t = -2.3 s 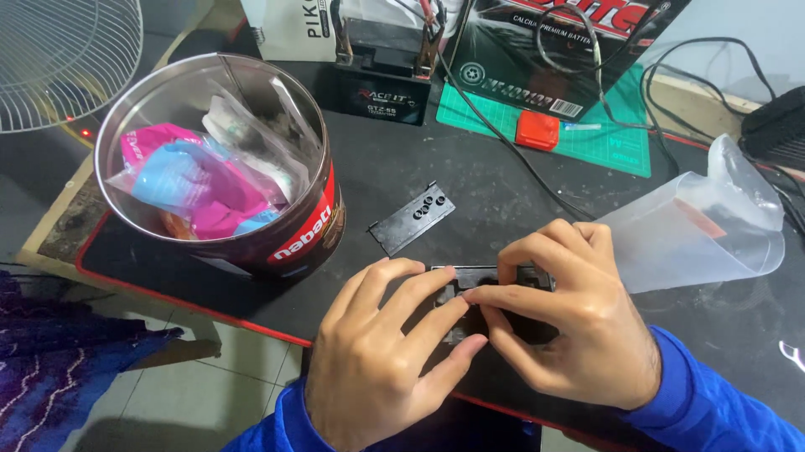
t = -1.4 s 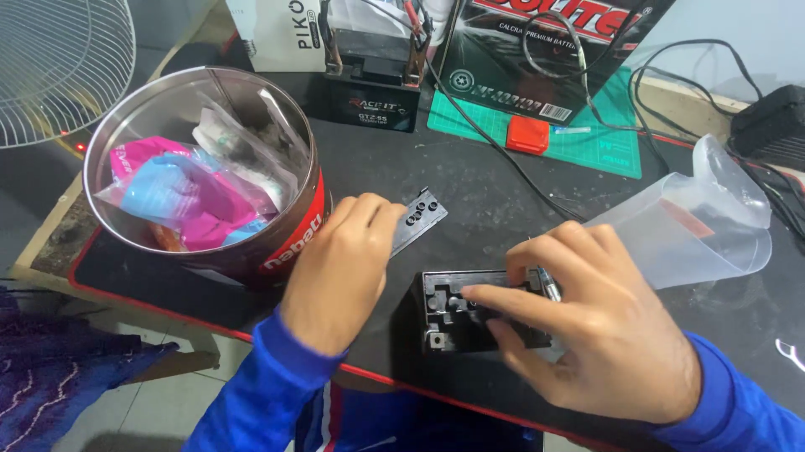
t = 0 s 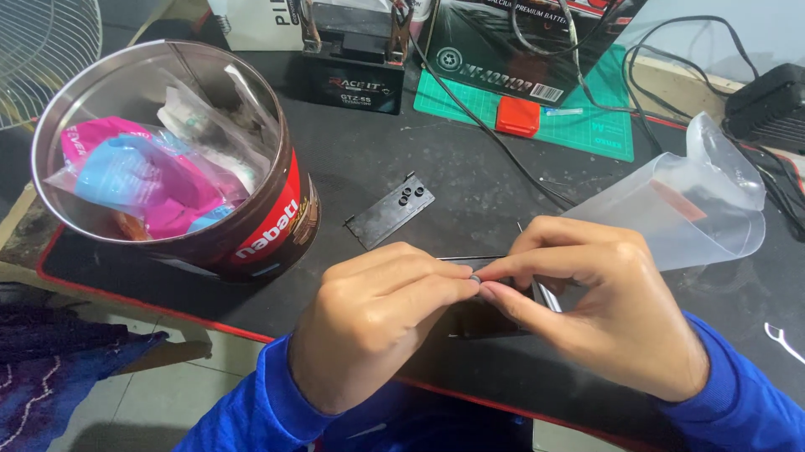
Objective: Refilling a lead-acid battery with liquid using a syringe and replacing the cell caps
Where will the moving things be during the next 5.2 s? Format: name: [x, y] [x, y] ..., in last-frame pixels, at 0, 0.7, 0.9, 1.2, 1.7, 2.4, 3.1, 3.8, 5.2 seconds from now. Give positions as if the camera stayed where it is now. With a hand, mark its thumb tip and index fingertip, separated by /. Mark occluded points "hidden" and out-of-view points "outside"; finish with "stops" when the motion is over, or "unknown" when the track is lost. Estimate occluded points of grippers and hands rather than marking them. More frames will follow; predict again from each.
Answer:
small black rubber cell cap: [475, 277] hidden hidden hidden [456, 278] [459, 284] stops
left hand: [467, 291]/[477, 291] [420, 326]/[472, 282] [421, 327]/[470, 284] [423, 322]/[465, 282] [416, 319]/[459, 284] [441, 335]/[463, 288] [391, 206]/[394, 207] [421, 200]/[415, 197] [489, 293]/[509, 284]
right hand: [481, 285]/[475, 281] [469, 289]/[472, 294] [470, 289]/[469, 291] [468, 289]/[464, 286] [465, 279]/[458, 281] [506, 295]/[475, 279] [504, 326]/[462, 299] [528, 277]/[502, 263] [499, 278]/[501, 292]

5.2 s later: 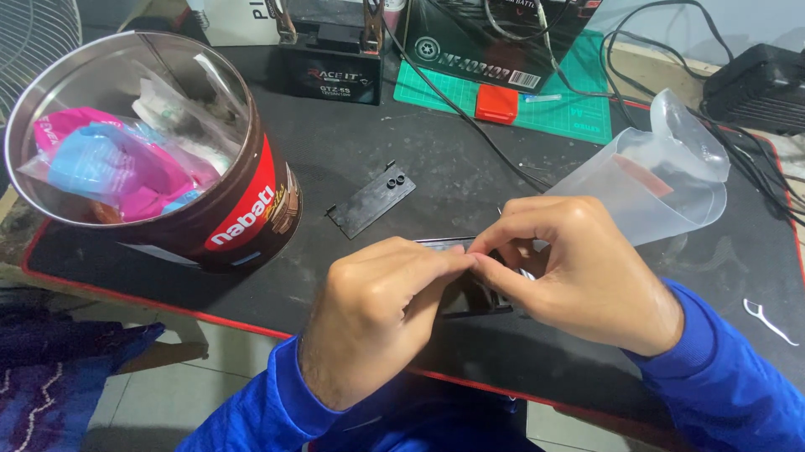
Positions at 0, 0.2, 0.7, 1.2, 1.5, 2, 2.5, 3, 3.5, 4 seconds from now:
small black rubber cell cap: [391, 185] [391, 185] [391, 185] [391, 185] [391, 185] [391, 185] [391, 185] [391, 179] [424, 203] [487, 248]
left hand: [456, 269]/[474, 259] [458, 260]/[466, 253] [458, 265]/[457, 261] [451, 264]/[453, 261] [444, 273]/[457, 256] [436, 284]/[449, 261] [404, 236]/[405, 223] [394, 192]/[387, 182] [422, 197]/[418, 200] [486, 265]/[482, 262]
right hand: [468, 256]/[471, 270] [467, 254]/[471, 268] [464, 264]/[474, 278] [463, 264]/[475, 278] [475, 256]/[468, 265] [476, 277]/[455, 270] [478, 292]/[452, 276] [489, 298]/[454, 272] [499, 241]/[485, 237] [485, 253]/[490, 257]

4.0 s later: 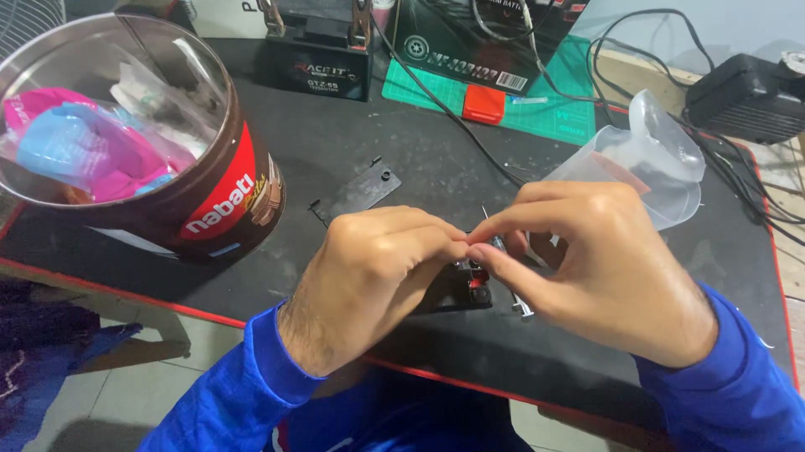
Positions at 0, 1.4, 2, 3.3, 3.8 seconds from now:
small black rubber cell cap: [468, 244] [455, 257] hidden [456, 259] [456, 259]
left hand: [466, 261]/[463, 258] [397, 278]/[412, 261] [444, 304]/[442, 261] [376, 171]/[383, 165] [383, 169]/[380, 166]
right hand: [466, 249]/[471, 253] [467, 263]/[455, 252] [468, 269]/[451, 254] [492, 288]/[460, 275] [511, 286]/[463, 256]

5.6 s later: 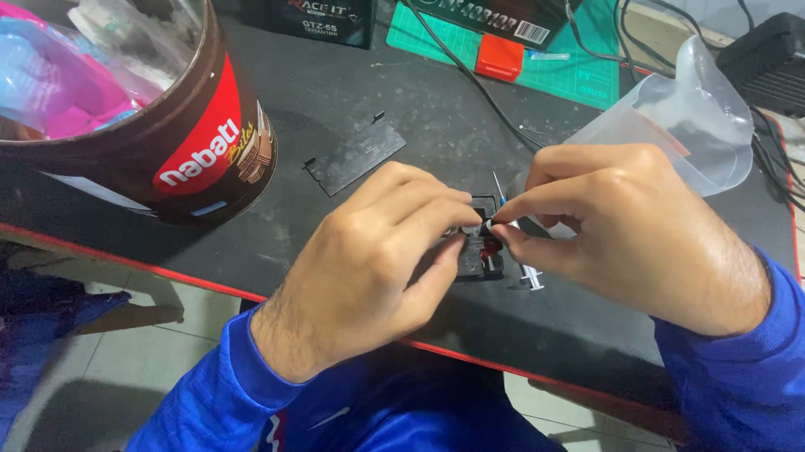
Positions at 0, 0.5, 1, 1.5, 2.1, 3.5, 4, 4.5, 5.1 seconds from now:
flat black battery cover plate: [356, 156] [356, 156] [356, 156] [356, 156] [356, 156] [386, 191] [435, 226] [440, 212] [428, 220]
left hand: [456, 236]/[472, 220] [480, 245]/[483, 223] [476, 244]/[488, 224] [474, 243]/[483, 221] [480, 245]/[475, 220] [290, 198]/[328, 191] [378, 234]/[407, 214] [329, 220]/[393, 189] [369, 221]/[387, 194]
right hand: [499, 232]/[498, 228] [498, 232]/[501, 230] [517, 234]/[508, 240] [523, 239]/[504, 246] [519, 245]/[545, 252] [465, 293]/[444, 190] [517, 287]/[478, 207] [492, 255]/[471, 203] [498, 241]/[494, 242]

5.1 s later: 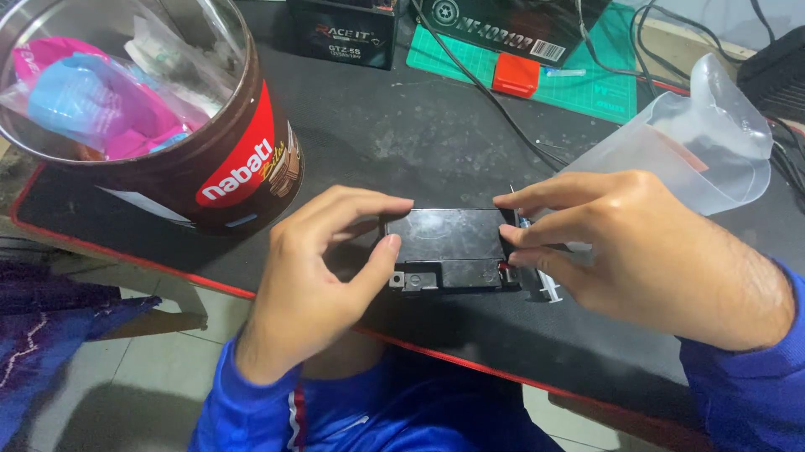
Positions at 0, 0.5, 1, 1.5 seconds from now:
left hand: [392, 236]/[410, 210] [405, 234]/[422, 216] [403, 228]/[419, 215] [320, 253]/[244, 230]
right hand: [516, 255]/[512, 256] [484, 292]/[479, 236] [447, 304]/[415, 222] [454, 310]/[416, 212]

